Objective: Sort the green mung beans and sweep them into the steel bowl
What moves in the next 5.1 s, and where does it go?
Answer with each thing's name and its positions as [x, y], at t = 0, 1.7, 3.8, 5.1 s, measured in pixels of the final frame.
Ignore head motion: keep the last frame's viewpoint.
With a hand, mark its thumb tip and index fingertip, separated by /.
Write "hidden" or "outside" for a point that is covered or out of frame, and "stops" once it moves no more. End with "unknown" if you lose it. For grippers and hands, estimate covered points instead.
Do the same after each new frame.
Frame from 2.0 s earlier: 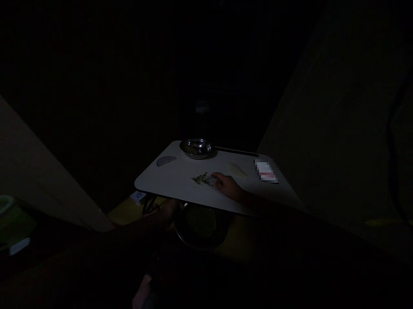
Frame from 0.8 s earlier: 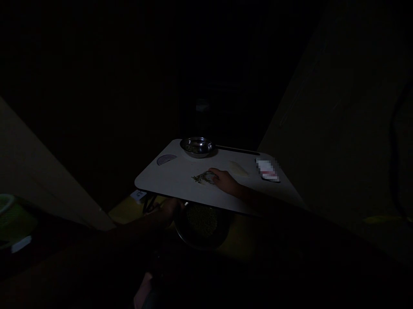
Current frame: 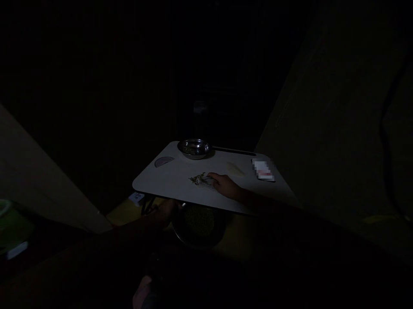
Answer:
clear plastic protractor: [208, 180] [208, 179] [204, 180] [200, 192]
right hand: [214, 183]/[207, 176] [213, 181]/[208, 173] [210, 184]/[202, 176] [205, 194]/[199, 182]

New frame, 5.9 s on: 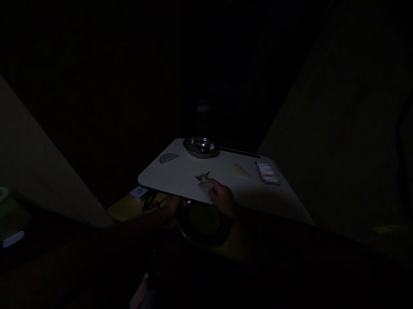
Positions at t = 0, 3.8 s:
clear plastic protractor: [206, 190] [234, 177]
right hand: [211, 190]/[208, 179] [237, 179]/[233, 171]

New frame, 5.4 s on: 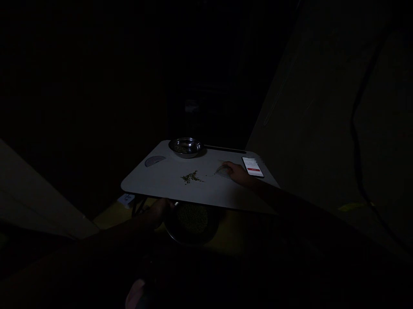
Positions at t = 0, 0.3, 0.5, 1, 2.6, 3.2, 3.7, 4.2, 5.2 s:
clear plastic protractor: [223, 170] [221, 171] [217, 171] [221, 174] [215, 179] [220, 176] [219, 170] [222, 168] [217, 176]
right hand: [229, 171]/[222, 165] [226, 171]/[220, 165] [223, 171]/[217, 165] [228, 174]/[223, 168] [219, 179]/[218, 174] [224, 177]/[223, 172] [222, 171]/[223, 166] [227, 168]/[227, 163] [221, 175]/[217, 173]

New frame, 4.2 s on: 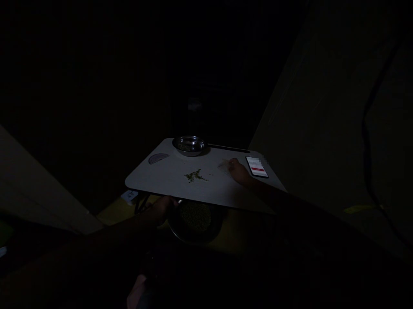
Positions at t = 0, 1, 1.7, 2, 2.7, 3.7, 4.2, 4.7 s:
clear plastic protractor: [225, 167] [219, 175] [203, 191] [215, 187] [204, 186] [207, 173] [205, 174] [209, 179]
right hand: [230, 167]/[229, 162] [223, 174]/[220, 172] [207, 190]/[206, 185] [220, 185]/[219, 180] [208, 188]/[207, 183] [211, 173]/[211, 170] [207, 173]/[205, 168] [214, 178]/[211, 174]

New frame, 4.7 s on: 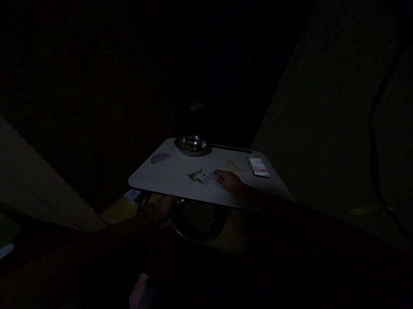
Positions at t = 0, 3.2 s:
right hand: [216, 178]/[213, 173] [221, 178]/[223, 177]

